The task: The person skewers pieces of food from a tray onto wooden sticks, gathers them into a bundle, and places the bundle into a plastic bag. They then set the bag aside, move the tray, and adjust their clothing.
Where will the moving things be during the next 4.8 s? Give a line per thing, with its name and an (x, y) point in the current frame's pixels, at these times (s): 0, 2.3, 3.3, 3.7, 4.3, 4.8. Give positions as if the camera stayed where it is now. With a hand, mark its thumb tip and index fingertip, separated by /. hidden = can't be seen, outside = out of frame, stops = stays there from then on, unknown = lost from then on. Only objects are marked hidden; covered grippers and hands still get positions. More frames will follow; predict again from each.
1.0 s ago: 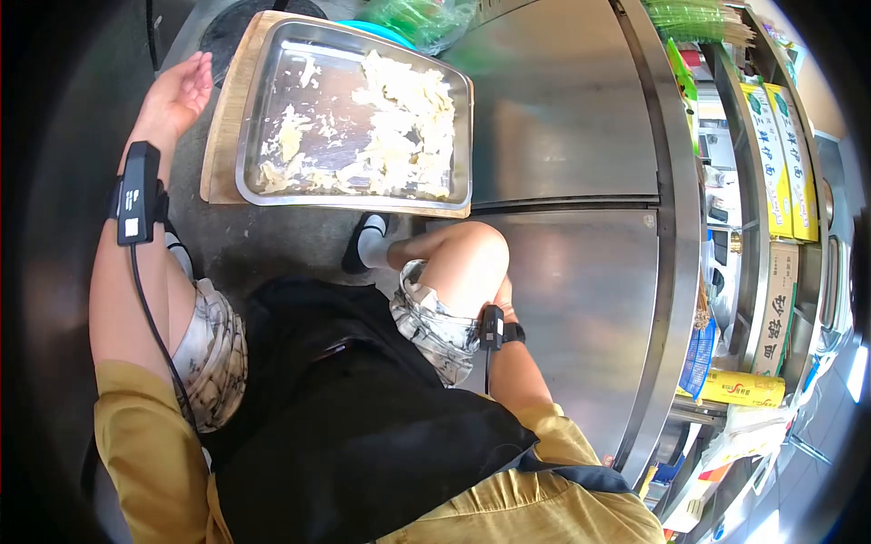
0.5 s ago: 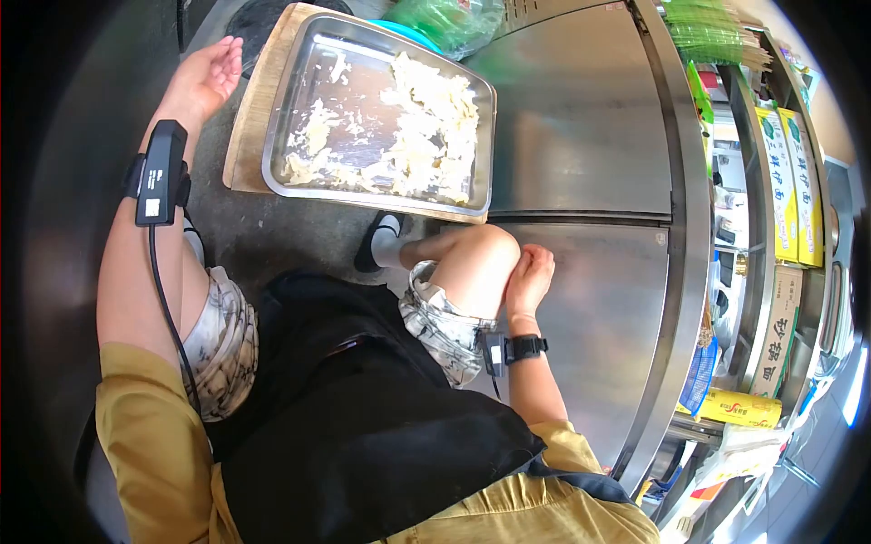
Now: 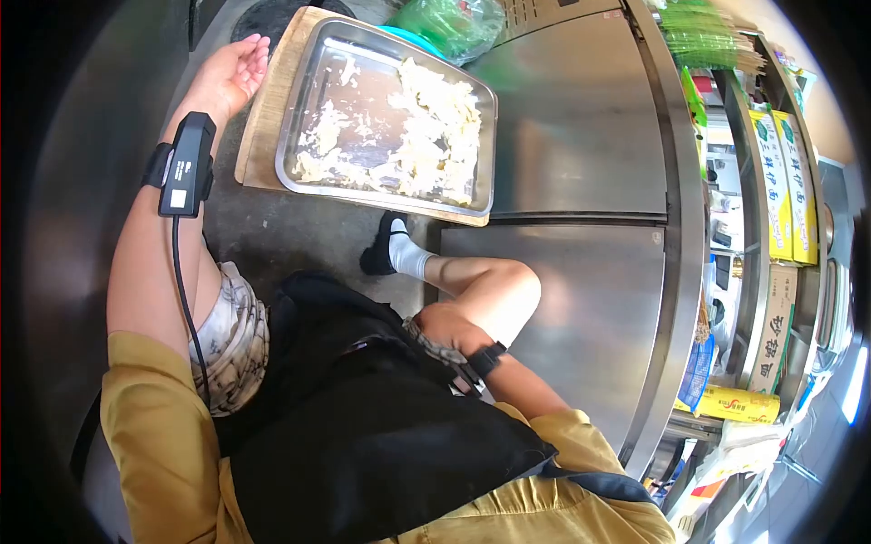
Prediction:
left hand: (252, 41)/(259, 39) (142, 125)/(148, 127) (136, 137)/(137, 131) (149, 121)/(152, 118) stops
right hand: (420, 336)/(423, 331) (569, 398)/(549, 377) (482, 261)/(479, 244) (516, 264)/(514, 264) stops

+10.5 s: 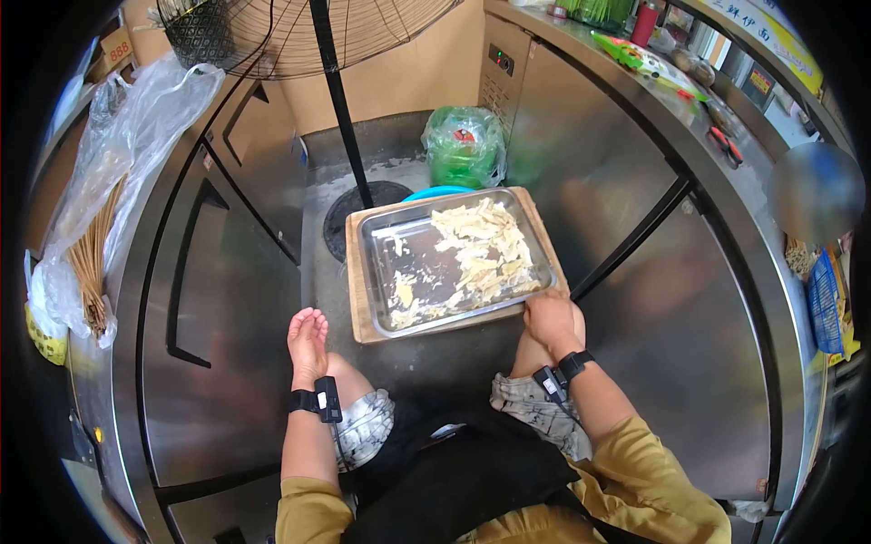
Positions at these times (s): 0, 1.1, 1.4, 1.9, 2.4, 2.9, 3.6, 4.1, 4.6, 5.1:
left hand: (312, 315)/(312, 310) (359, 310)/(351, 303) (340, 316)/(337, 303) (330, 334)/(333, 329) (321, 342)/(322, 337) (319, 345)/(321, 342) stops
right hand: (530, 312)/(532, 310) (517, 331)/(524, 317) (503, 336)/(508, 324) (503, 332)/(509, 322) (504, 333)/(509, 324) (504, 329)/(510, 322) (503, 331)/(509, 322) (505, 329)/(510, 319) (505, 333)/(510, 323) (489, 343)/(501, 323)

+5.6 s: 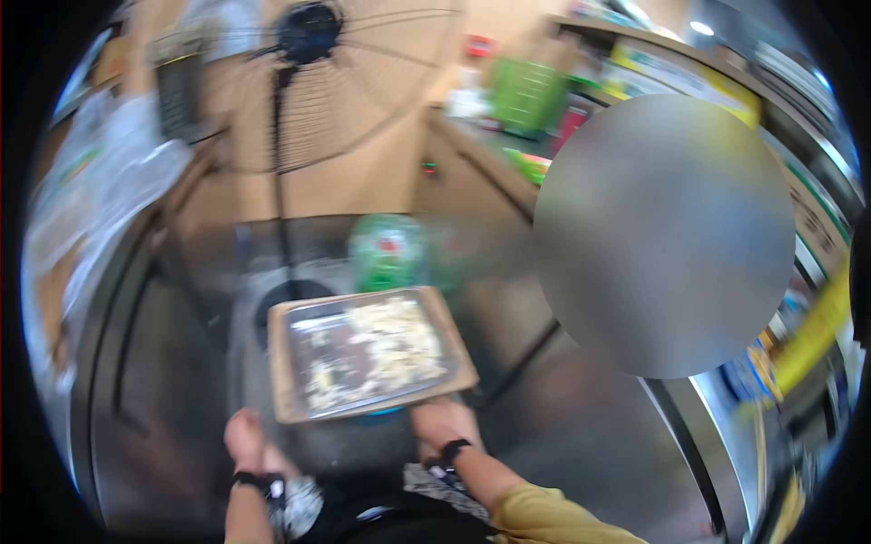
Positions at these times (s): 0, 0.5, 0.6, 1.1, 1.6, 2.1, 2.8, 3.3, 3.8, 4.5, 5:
left hand: (252, 420)/(254, 421) (253, 417)/(256, 416) (254, 417)/(257, 416) (254, 417)/(257, 416) (249, 421)/(248, 421) (219, 439)/(220, 428) (253, 470)/(249, 457) (339, 492)/(329, 489) (315, 471)/(310, 471) (252, 363)/(257, 366) (296, 354)/(284, 331)
right hand: (424, 416)/(426, 416) (419, 423)/(423, 414) (420, 423)/(423, 414) (419, 423)/(423, 414) (424, 416)/(425, 416) (425, 409)/(424, 402) (417, 413)/(418, 405) (418, 412)/(421, 406) (426, 417)/(429, 414) (445, 400)/(450, 397) (466, 389)/(467, 391)

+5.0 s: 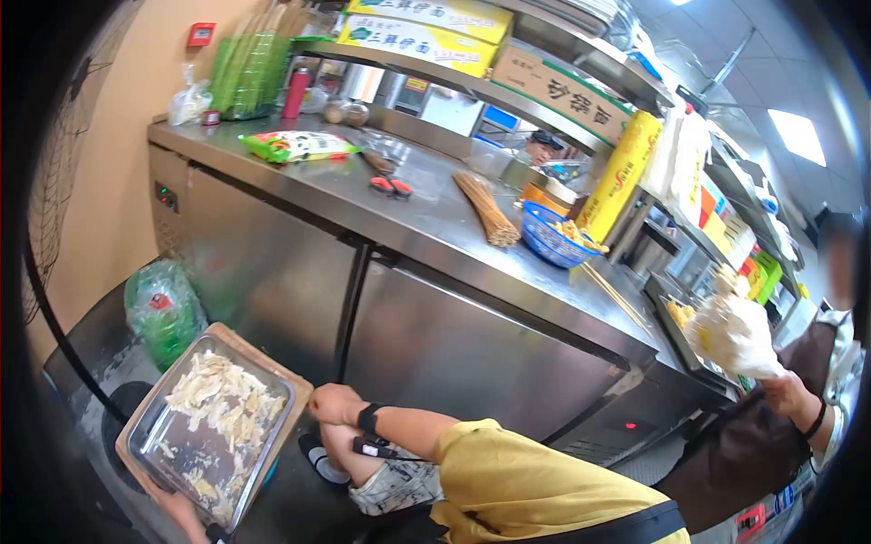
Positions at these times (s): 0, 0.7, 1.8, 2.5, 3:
left hand: (168, 487)/(142, 472) (161, 495)/(158, 490) (160, 493)/(153, 484) (178, 501)/(167, 499) (177, 497)/(169, 495)
right hand: (317, 406)/(319, 407) (318, 407)/(319, 405) (311, 409)/(312, 409) (307, 419)/(312, 417) (304, 419)/(306, 417)

